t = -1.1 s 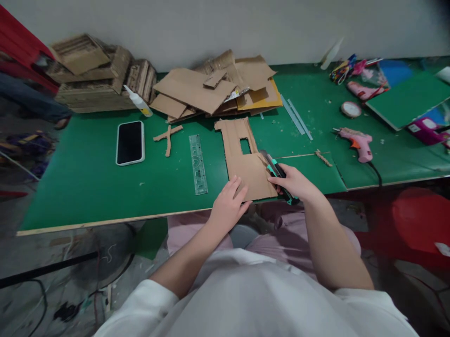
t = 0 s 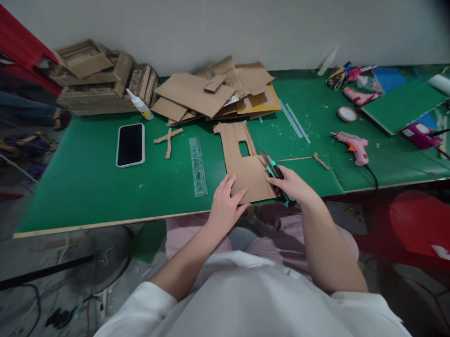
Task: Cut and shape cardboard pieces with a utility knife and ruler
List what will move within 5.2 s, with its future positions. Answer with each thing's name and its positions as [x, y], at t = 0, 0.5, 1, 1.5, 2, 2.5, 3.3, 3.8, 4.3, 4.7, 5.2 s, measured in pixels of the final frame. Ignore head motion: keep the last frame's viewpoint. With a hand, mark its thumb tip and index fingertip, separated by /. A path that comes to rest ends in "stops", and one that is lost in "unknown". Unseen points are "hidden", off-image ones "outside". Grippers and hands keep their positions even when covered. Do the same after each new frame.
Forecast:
green and black utility knife: [278, 178] [279, 178] [279, 177] [276, 177] [277, 178] [276, 177] [275, 176] [253, 154] [246, 155] stops
square cardboard piece: [252, 180] [252, 180] [252, 179] [251, 180] [251, 180] [250, 179] [248, 178] [248, 179] [244, 174] stops
left hand: [247, 203]/[246, 189] [246, 203]/[247, 188] [245, 203]/[247, 188] [246, 202]/[246, 188] [241, 205]/[242, 188] [238, 204]/[243, 189] [239, 203]/[242, 187] [255, 207]/[246, 183] [255, 206]/[247, 176] [252, 202]/[246, 176] [252, 201]/[246, 175]
right hand: [267, 179]/[268, 175] [267, 179]/[268, 174] [268, 180]/[268, 173] [267, 180]/[267, 176] [267, 181]/[268, 176] [267, 180]/[266, 175] [267, 180]/[268, 176] [247, 158]/[256, 155] [240, 157]/[253, 154] [241, 156]/[253, 154] [245, 152]/[256, 155]

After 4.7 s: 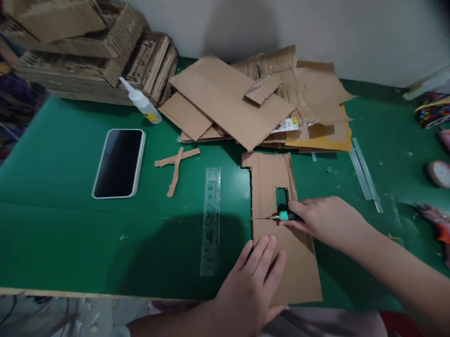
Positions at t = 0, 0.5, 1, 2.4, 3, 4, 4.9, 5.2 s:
green and black utility knife: [289, 216] [293, 220] [293, 222] [387, 289] [273, 289] outside outside [411, 320]
square cardboard piece: [287, 259] [288, 259] [287, 260] [322, 271] [382, 257] stops
long notched cardboard piece: [264, 200] [264, 200] [264, 200] [264, 200] [269, 213] [253, 241] stops
clear plastic ruler: [211, 221] [211, 221] [211, 221] [211, 221] [214, 242] [257, 255] [257, 284] [218, 231]
left hand: [290, 312]/[285, 255] [290, 311]/[284, 254] [290, 313]/[284, 254] [272, 318]/[275, 261] [208, 306]/[223, 292] [243, 320]/[266, 316] [256, 317]/[242, 264] [232, 259]/[219, 214]
right hand: [282, 221]/[297, 214] [293, 222]/[303, 221] [293, 224]/[302, 223] [351, 285]/[353, 256] [268, 299]/[274, 267] outside/[323, 293] outside/[261, 330] [390, 305]/[382, 291]

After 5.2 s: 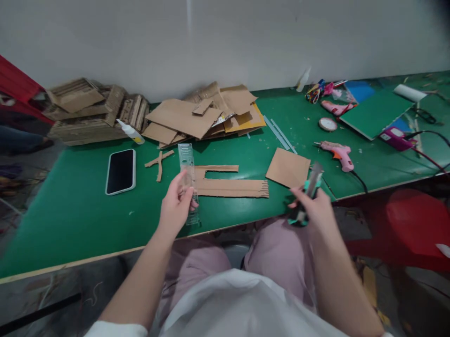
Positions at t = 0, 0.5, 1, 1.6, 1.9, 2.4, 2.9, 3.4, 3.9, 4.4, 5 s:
green and black utility knife: [306, 194] [306, 178] [310, 173] [309, 179] [295, 230] [276, 237] [276, 236] [275, 235] [286, 239] [277, 240] [280, 223]
square cardboard piece: [288, 169] [280, 171] [276, 172] [269, 196] [245, 225] [240, 222] [241, 221] [241, 221] [250, 234] [246, 223] [241, 214]
clear plastic ruler: [188, 183] [194, 175] [192, 180] stops
left hand: [195, 189]/[186, 172] [195, 181]/[201, 175] [258, 185]/[260, 175] [266, 217]/[261, 221] [252, 243]/[258, 247] [252, 238]/[256, 238] [252, 236]/[258, 238] [253, 236]/[258, 240] [239, 237]/[235, 251] [227, 226]/[234, 235] [261, 226]/[264, 236]
right hand: [292, 189]/[296, 190] [294, 180]/[299, 177] [295, 175]/[299, 170] [289, 185]/[296, 180] [275, 229]/[282, 228] [261, 235]/[267, 236] [261, 233]/[268, 237] [260, 232]/[267, 235] [269, 233]/[280, 235] [261, 233]/[271, 237] [263, 218]/[271, 209]

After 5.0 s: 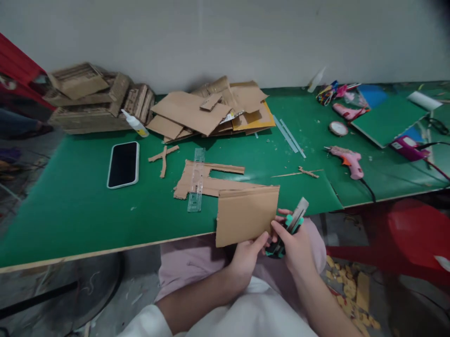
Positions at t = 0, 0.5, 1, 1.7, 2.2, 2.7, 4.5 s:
green and black utility knife: [288, 228] [311, 168] [272, 198] [267, 181] [268, 182] [274, 189] [274, 209]
square cardboard piece: [246, 215] [277, 160] [273, 156] stops
clear plastic ruler: [197, 179] [197, 178] [200, 173] [217, 195] [220, 194] stops
left hand: [268, 231]/[269, 240] [199, 191]/[202, 187] [207, 192]/[205, 175] [226, 220]/[223, 193] [228, 215]/[224, 190] stops
right hand: [271, 223]/[278, 213] [294, 163]/[303, 160] [268, 205]/[266, 193] [265, 187]/[263, 173] [265, 188]/[264, 172] [268, 192]/[271, 171] [252, 201]/[256, 191]

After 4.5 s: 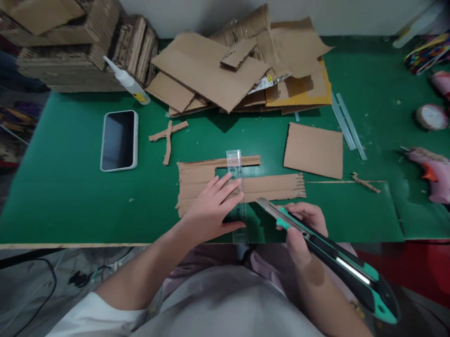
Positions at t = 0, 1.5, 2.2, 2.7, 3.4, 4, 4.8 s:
green and black utility knife: [325, 253] [265, 258] [270, 262] [269, 259] [274, 258] [272, 260] [267, 258]
right hand: [286, 225]/[292, 211] [249, 229]/[248, 230] [251, 231]/[251, 220] [251, 228]/[250, 219] [252, 224]/[251, 215] stops

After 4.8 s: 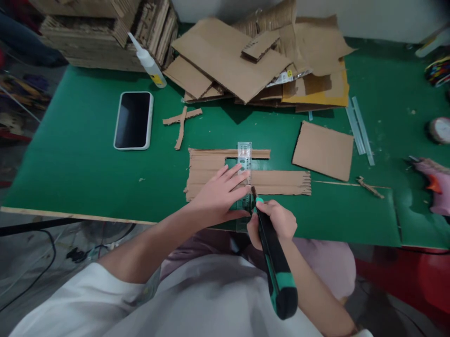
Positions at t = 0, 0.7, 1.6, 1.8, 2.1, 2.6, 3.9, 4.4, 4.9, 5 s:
green and black utility knife: [271, 245] [277, 252] [283, 252] [283, 252] stops

